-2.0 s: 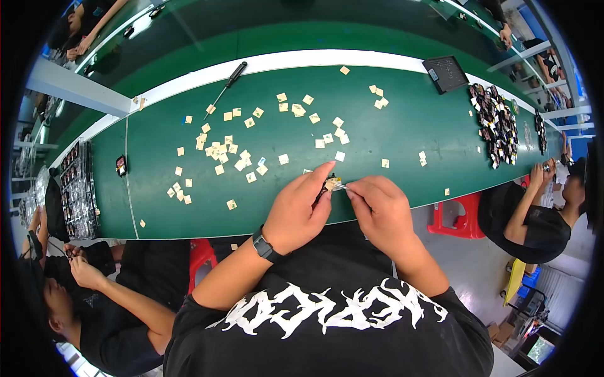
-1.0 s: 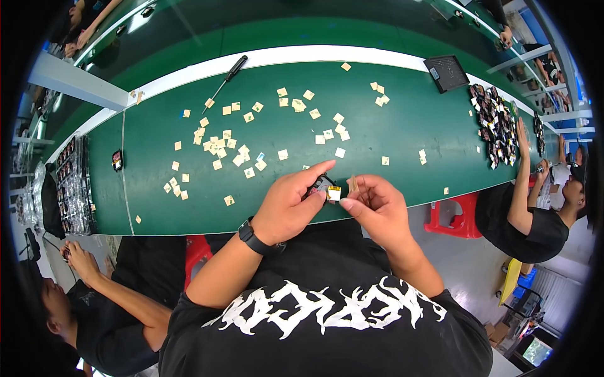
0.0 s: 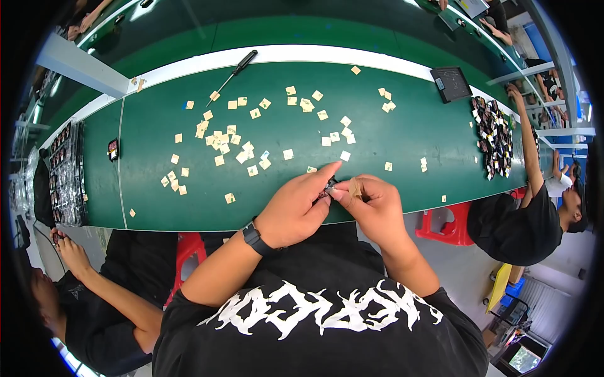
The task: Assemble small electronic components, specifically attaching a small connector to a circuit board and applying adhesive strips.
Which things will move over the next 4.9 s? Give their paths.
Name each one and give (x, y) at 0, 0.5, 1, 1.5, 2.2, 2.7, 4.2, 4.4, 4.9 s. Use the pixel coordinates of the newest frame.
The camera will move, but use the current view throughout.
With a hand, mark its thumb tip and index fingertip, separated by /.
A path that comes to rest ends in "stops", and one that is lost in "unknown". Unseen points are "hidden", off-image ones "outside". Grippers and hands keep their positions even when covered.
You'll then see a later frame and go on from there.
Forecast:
metal tweezers with stuck adhesive backings: (357, 189) (353, 176) (376, 173) hidden hidden (378, 206) (315, 182) (317, 179) (334, 174)
black smartwatch case with battery: (328, 188) (332, 186) (329, 186) (332, 190) (219, 162) (121, 182) stops
black smartwatch case with battery: hidden hidden hidden hidden hidden (372, 163) (296, 178) (296, 180) (301, 180)
left hand: (325, 199)/(339, 162) (324, 203)/(341, 164) (327, 192)/(336, 176) (313, 207)/(331, 169) (218, 167)/(220, 148) (110, 177)/(100, 178) (295, 187)/(298, 166) (297, 187)/(303, 167) (297, 193)/(297, 149)
right hand: (336, 195)/(336, 190) (333, 195)/(336, 189) (357, 187)/(355, 182) (480, 169)/(487, 164) (480, 157)/(482, 150) (384, 187)/(385, 182) (315, 188)/(320, 187) (317, 188)/(320, 186) (310, 184)/(312, 171)

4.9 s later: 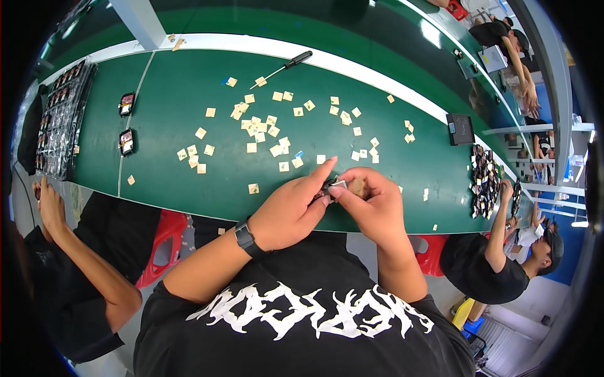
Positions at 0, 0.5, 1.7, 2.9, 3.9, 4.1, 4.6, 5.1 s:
metal tweezers with stuck adhesive backings: (360, 188) (373, 199) (361, 181) hidden hidden hidden hidden (379, 218)
black smartwatch case with battery: (329, 187) (329, 192) (331, 185) (325, 194) (337, 223) stops
black smartwatch case with battery: hidden hidden hidden hidden hidden hidden (454, 202) (373, 197)
left hand: (323, 198)/(334, 157) (318, 200)/(339, 173) (318, 203)/(336, 169) (312, 204)/(327, 165) (319, 237)/(350, 188) (321, 238)/(351, 190) (311, 238)/(351, 193) (311, 239)/(340, 190)
right hand: (335, 192)/(340, 181) (342, 198)/(347, 196) (332, 190)/(347, 184) (466, 205)/(472, 201) (474, 204)/(481, 202) (475, 203)/(479, 205) (448, 211)/(453, 206) (374, 220)/(378, 210)

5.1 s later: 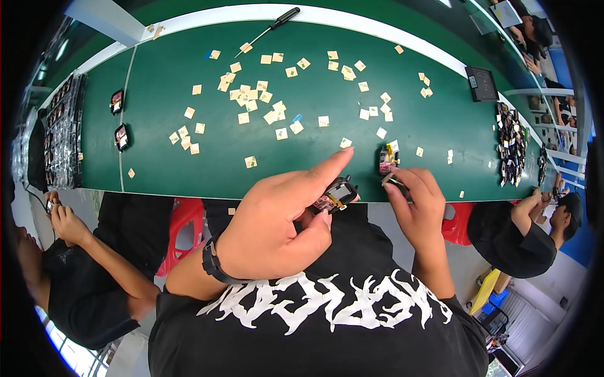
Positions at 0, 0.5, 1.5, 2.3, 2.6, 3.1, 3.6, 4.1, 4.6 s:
metal tweezers with stuck adhesive backings: (396, 184) (379, 214) (342, 203) (329, 204) (404, 174) (397, 165) (383, 174) (381, 190) (407, 185)
black smartwatch case with battery: (334, 196) (325, 195) (312, 184) (295, 177) (199, 139) (123, 136) (134, 136) stops
black smartwatch case with battery: (388, 160) (389, 160) (389, 160) (389, 160) (389, 160) (379, 160) (352, 166) (345, 177) (366, 189)
left hand: (313, 214)/(342, 153) (311, 215)/(331, 142) (309, 198)/(308, 150) (302, 191)/(290, 149) (212, 144)/(200, 120) (129, 139)/(125, 128) (337, 174)/(347, 149) (317, 146)/(362, 166) (376, 207)/(378, 177)
right hand: (391, 187)/(395, 175) (373, 224)/(366, 212) (337, 208)/(340, 214) (327, 206)/(336, 214) (392, 182)/(401, 179) (372, 176)/(396, 167) (357, 188)/(371, 167) (390, 202)/(386, 178) (410, 202)/(407, 189)

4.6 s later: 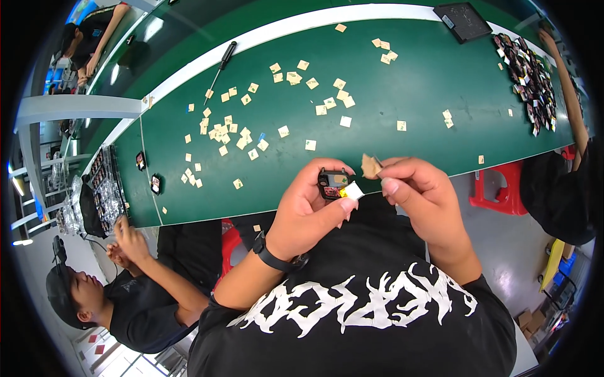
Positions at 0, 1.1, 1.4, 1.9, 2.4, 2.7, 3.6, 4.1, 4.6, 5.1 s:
metal tweezers with stuck adhesive backings: (378, 170) (359, 195) (356, 199) (379, 186) (399, 194) (388, 205) (378, 213) (377, 196) (361, 174) (483, 135)
black smartwatch case with battery: (335, 185) (336, 198) (330, 202) (325, 205) (325, 202) (329, 200) (327, 197) (329, 197) (321, 198) (274, 187)
left hand: (347, 202)/(348, 170) (338, 206)/(340, 178) (332, 208)/(341, 186) (333, 213)/(342, 192) (334, 210)/(340, 184) (335, 210)/(343, 187) (333, 206)/(340, 187) (334, 211)/(343, 184) (330, 207)/(342, 193) (272, 177)/(293, 176)
right hand: (388, 188)/(380, 175) (367, 202)/(378, 195) (365, 204)/(379, 204) (379, 198)/(387, 183) (369, 220)/(365, 194) (353, 210)/(355, 199) (350, 205)/(347, 197) (346, 202)/(349, 194) (332, 198)/(344, 186) (466, 130)/(466, 134)

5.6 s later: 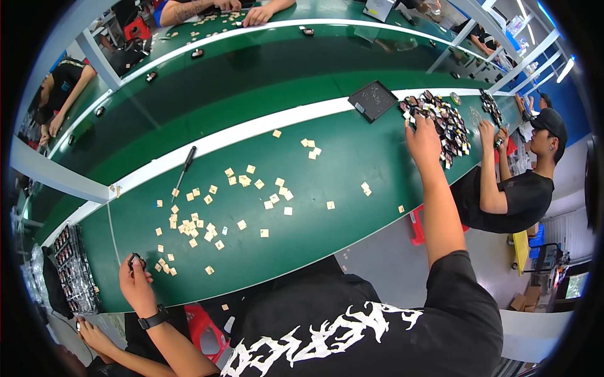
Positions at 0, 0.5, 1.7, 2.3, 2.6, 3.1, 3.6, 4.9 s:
metal tweezers with stuck adhesive backings: hidden hidden (310, 264) (299, 244) (296, 243) (300, 244) (295, 245) (304, 248)
black smartwatch case with battery: hidden (405, 106) (289, 249) (280, 243) (283, 246) (278, 246) (284, 245) (278, 244)
left hand: (134, 259)/(135, 255) (122, 260)/(123, 261) (289, 255)/(292, 235) (278, 249)/(276, 230) (276, 253)/(279, 234) (278, 252)/(283, 233) (281, 254)/(282, 234) (277, 248)/(279, 236)
right hand: (410, 127)/(416, 122) (408, 115)/(410, 115) (307, 266)/(299, 254) (304, 250)/(304, 246) (302, 248)/(302, 246) (303, 250)/(303, 248) (303, 250)/(305, 247) (299, 258)/(297, 247)

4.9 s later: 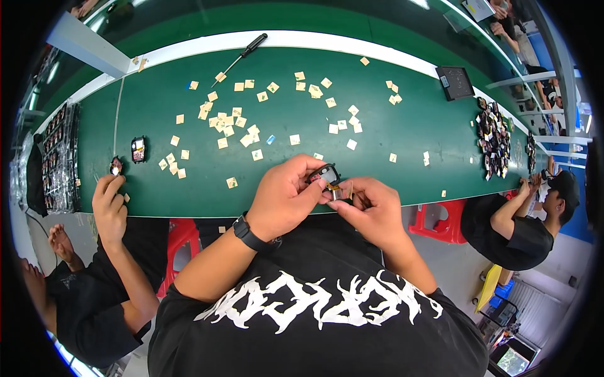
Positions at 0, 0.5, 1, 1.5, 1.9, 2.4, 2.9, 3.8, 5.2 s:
metal tweezers with stuck adhesive backings: (351, 192) (364, 186) (357, 184) (357, 189) (358, 153) (357, 152) (355, 169) hidden (380, 224)
black smartwatch case with battery: (325, 177) (322, 181) (323, 178) (322, 177) (322, 177) (323, 171) (320, 173) (232, 157) (115, 167)
left hand: (323, 182)/(329, 169) (322, 182)/(326, 173) (320, 184)/(325, 173) (320, 182)/(326, 169) (319, 183)/(328, 169) (322, 179)/(329, 164) (315, 173)/(326, 160) (233, 163)/(236, 144) (351, 175)/(356, 154)
right hand: (340, 201)/(344, 189) (344, 185)/(343, 183) (337, 184)/(336, 178) (339, 182)/(338, 177) (336, 170)/(346, 167) (333, 167)/(336, 169) (366, 162)/(363, 163) (484, 165)/(488, 157) (387, 197)/(387, 188)

